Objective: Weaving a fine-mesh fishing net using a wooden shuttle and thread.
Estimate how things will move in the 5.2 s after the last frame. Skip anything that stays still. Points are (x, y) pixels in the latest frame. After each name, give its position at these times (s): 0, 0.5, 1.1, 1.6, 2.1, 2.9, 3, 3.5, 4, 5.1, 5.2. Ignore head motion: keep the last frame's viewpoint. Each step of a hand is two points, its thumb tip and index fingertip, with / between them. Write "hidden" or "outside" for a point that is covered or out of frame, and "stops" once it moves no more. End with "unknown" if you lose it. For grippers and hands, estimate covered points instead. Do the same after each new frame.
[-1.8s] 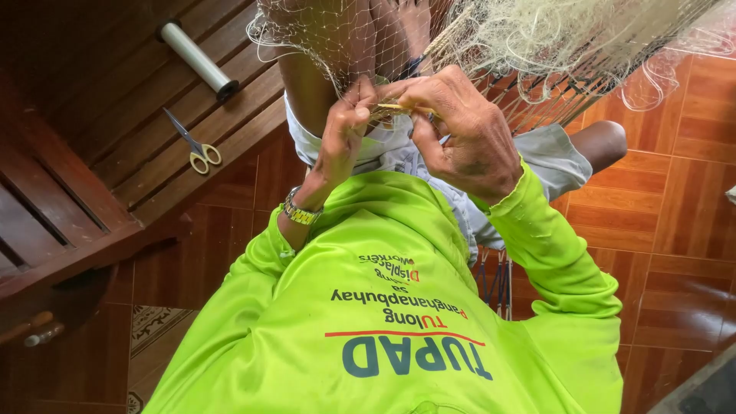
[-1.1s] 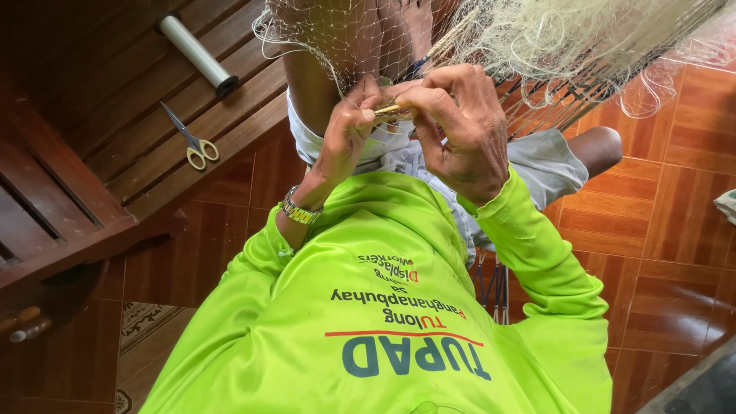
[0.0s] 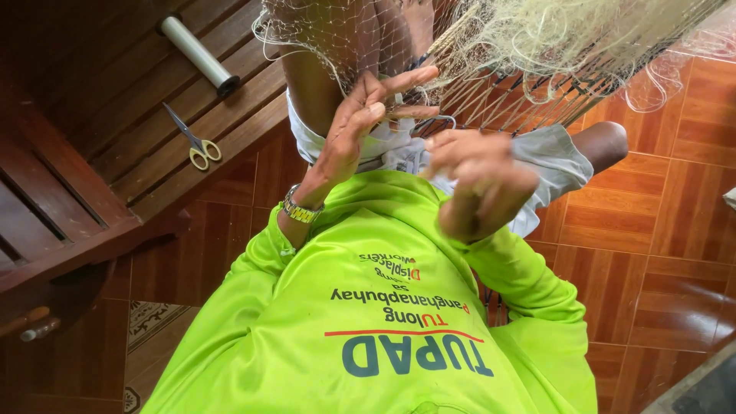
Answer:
wooden netting shuttle: (426, 144) (469, 162) (492, 150) (397, 256) (375, 248) hidden hidden hidden hidden hidden hidden
fine-mesh fishing net: (357, 44) (358, 42) (357, 43) (356, 41) (352, 41) (349, 35) (347, 33) (347, 38) (338, 22) stops
left hand: (381, 106)/(377, 111) (388, 106)/(380, 115) (381, 101)/(372, 110) (381, 97)/(373, 106) (382, 89)/(368, 105) (363, 93)/(371, 100) (358, 93)/(363, 104) (349, 97)/(359, 99) (314, 120)/(301, 87) (184, 110)/(142, 106) (186, 124)/(145, 128)
right hand: (469, 180)/(459, 180) (473, 123)/(448, 104) (476, 130)/(446, 111) (397, 239)/(359, 232) (373, 238)/(346, 235) (369, 192)/(359, 176) (373, 179)/(359, 164) (360, 188)/(350, 170) (382, 137)/(378, 109) (459, 140)/(442, 120) (473, 141)/(460, 115)

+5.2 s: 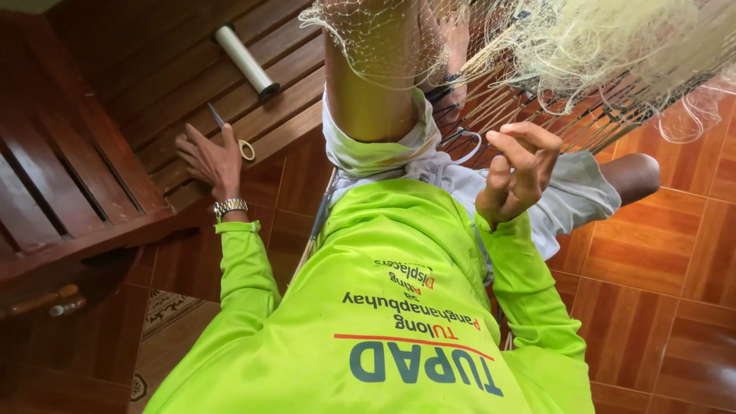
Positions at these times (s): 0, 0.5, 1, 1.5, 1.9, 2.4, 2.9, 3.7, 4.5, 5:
yellow-handled scissors: (224, 127) (219, 134) hidden (444, 174) (454, 167) (467, 124) (475, 113) (467, 110) (449, 112) (331, 144)
left hand: (227, 125)/(190, 127) (217, 132)/(210, 131) (205, 93)/(197, 70) (439, 165)/(448, 153) (453, 164)/(464, 134) (419, 100)/(401, 101) (403, 104)/(402, 116) (416, 99)/(415, 104) (418, 112)/(418, 120) (295, 123)/(328, 133)
right hand: (499, 157)/(488, 132) (479, 147)/(467, 137) (442, 165)/(442, 147) (472, 182)/(433, 184) (445, 212)/(431, 181) (459, 154)/(477, 122) (465, 137)/(482, 107) (456, 135)/(476, 103) (451, 140)/(461, 109) (358, 171)/(344, 152)

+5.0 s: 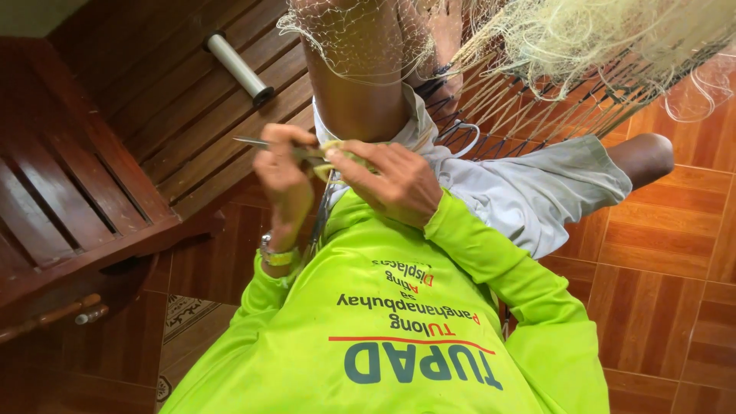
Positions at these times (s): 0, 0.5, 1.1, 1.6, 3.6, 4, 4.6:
yellow-handled scissors: (301, 153) (240, 152) (237, 158) stops
wooden netting shuttle: hidden hidden hidden (486, 152) hidden hidden (719, 200)
fine-mesh fishing net: (359, 40) (359, 40) (359, 40) (359, 40) (411, 68) (410, 37) (406, 61)
left hand: (281, 129)/(316, 136) (222, 129)/(220, 140) (220, 124)/(192, 123) (449, 122)/(422, 75) (364, 133)/(397, 119) (419, 106)/(451, 88) (410, 115)/(446, 96)
right hand: (346, 174)/(329, 155) (398, 179)/(393, 168) (392, 170)/(394, 163) (487, 115)/(487, 113) outside outside outside

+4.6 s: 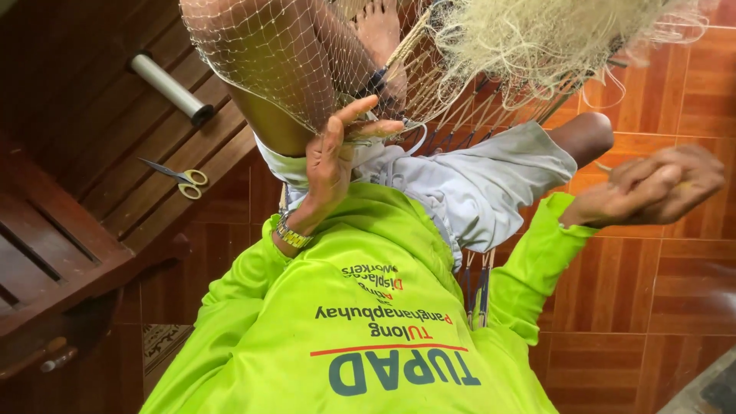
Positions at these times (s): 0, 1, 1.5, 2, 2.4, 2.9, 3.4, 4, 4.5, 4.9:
wooden netting shuttle: (638, 178) (446, 146) (446, 155) (436, 156) (440, 167) (486, 175) (500, 175) (507, 166) (497, 163) (453, 187)
fine-mesh fishing net: (328, 63) (324, 73) (325, 80) (333, 76) (322, 67) (323, 80) (335, 74) (345, 68) (338, 71) (306, 66)
left hand: (334, 122)/(371, 98) (254, 118)/(273, 96) (254, 125)/(273, 111) (329, 131)/(341, 106) (292, 110)/(315, 99) (168, 100)/(97, 48) (184, 128)/(133, 85) (225, 123)/(183, 72) (224, 149)/(203, 91) (256, 155)/(238, 96)
right hand: (684, 173)/(655, 175) (458, 112)/(432, 108) (471, 113)/(445, 111) (410, 128)/(402, 109) (394, 157)/(387, 154) (446, 159)/(440, 160) (463, 160)/(454, 155) (481, 144)/(475, 138) (486, 133)/(479, 131) (420, 166)/(411, 165)

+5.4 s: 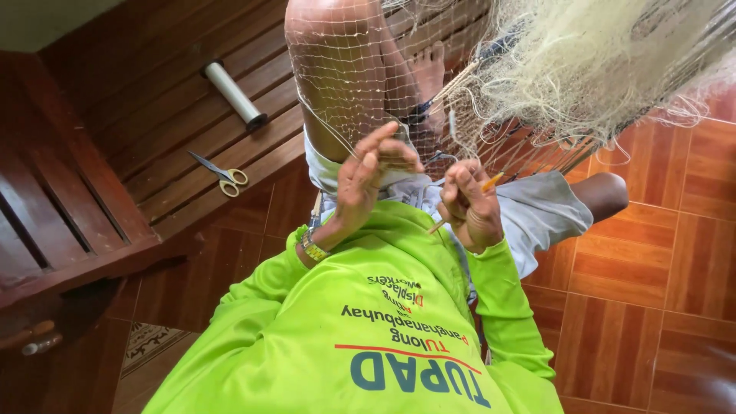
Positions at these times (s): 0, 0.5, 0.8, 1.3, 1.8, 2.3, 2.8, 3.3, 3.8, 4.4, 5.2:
wooden netting shuttle: (467, 201) (519, 213) (580, 235) (688, 194) (601, 206) (492, 183) (470, 182) (451, 200) (461, 202) stops
fine-mesh fishing net: (385, 86) (385, 91) (385, 96) (390, 93) (383, 106) (409, 119) (395, 116) (394, 121) (403, 120) (402, 121) (398, 126)
left hand: (367, 158)/(389, 121) (328, 124)/(361, 95) (332, 135)/(345, 120) (393, 144)/(399, 150) (385, 143)/(395, 145) (394, 158)/(396, 143) (389, 156)/(399, 155) (374, 143)/(387, 135) (412, 156)/(415, 155) (421, 162)/(424, 147) (419, 159)/(416, 162)
right hand: (463, 170)/(452, 170) (525, 186)/(517, 185) (607, 211)/(635, 171) outside (626, 170)/(613, 161) (477, 152)/(459, 140) (475, 156)/(451, 142) (429, 173)/(430, 176) (448, 175)/(444, 176) stops

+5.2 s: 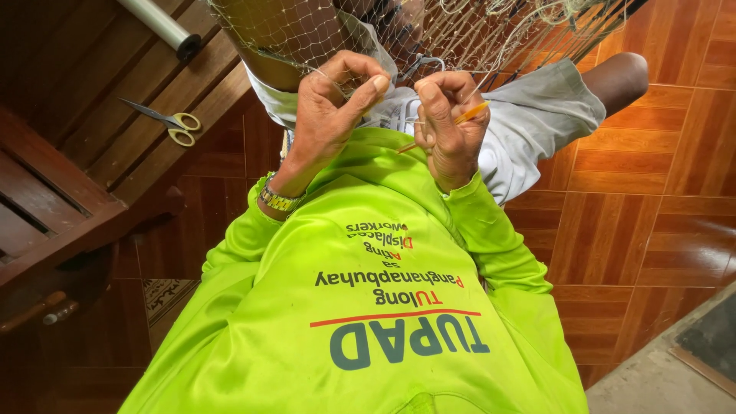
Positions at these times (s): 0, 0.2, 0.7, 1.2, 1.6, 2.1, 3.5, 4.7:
wooden netting shuttle: (449, 124) (450, 124) (445, 127) (449, 129) (445, 131) (481, 131) (406, 101) (427, 104)
left hand: (385, 78)/(381, 82) (379, 82)/(374, 89) (394, 84)/(393, 87) (393, 94)/(392, 98) (388, 95)/(386, 98) (380, 89)/(380, 90) (367, 86)/(374, 86) (393, 103)/(397, 113)
right hand: (426, 86)/(426, 90) (430, 84)/(429, 91) (426, 90)/(425, 96) (431, 91)/(432, 95) (428, 96)/(424, 88) (489, 126)/(459, 110) (425, 89)/(422, 80) (402, 115)/(402, 76)

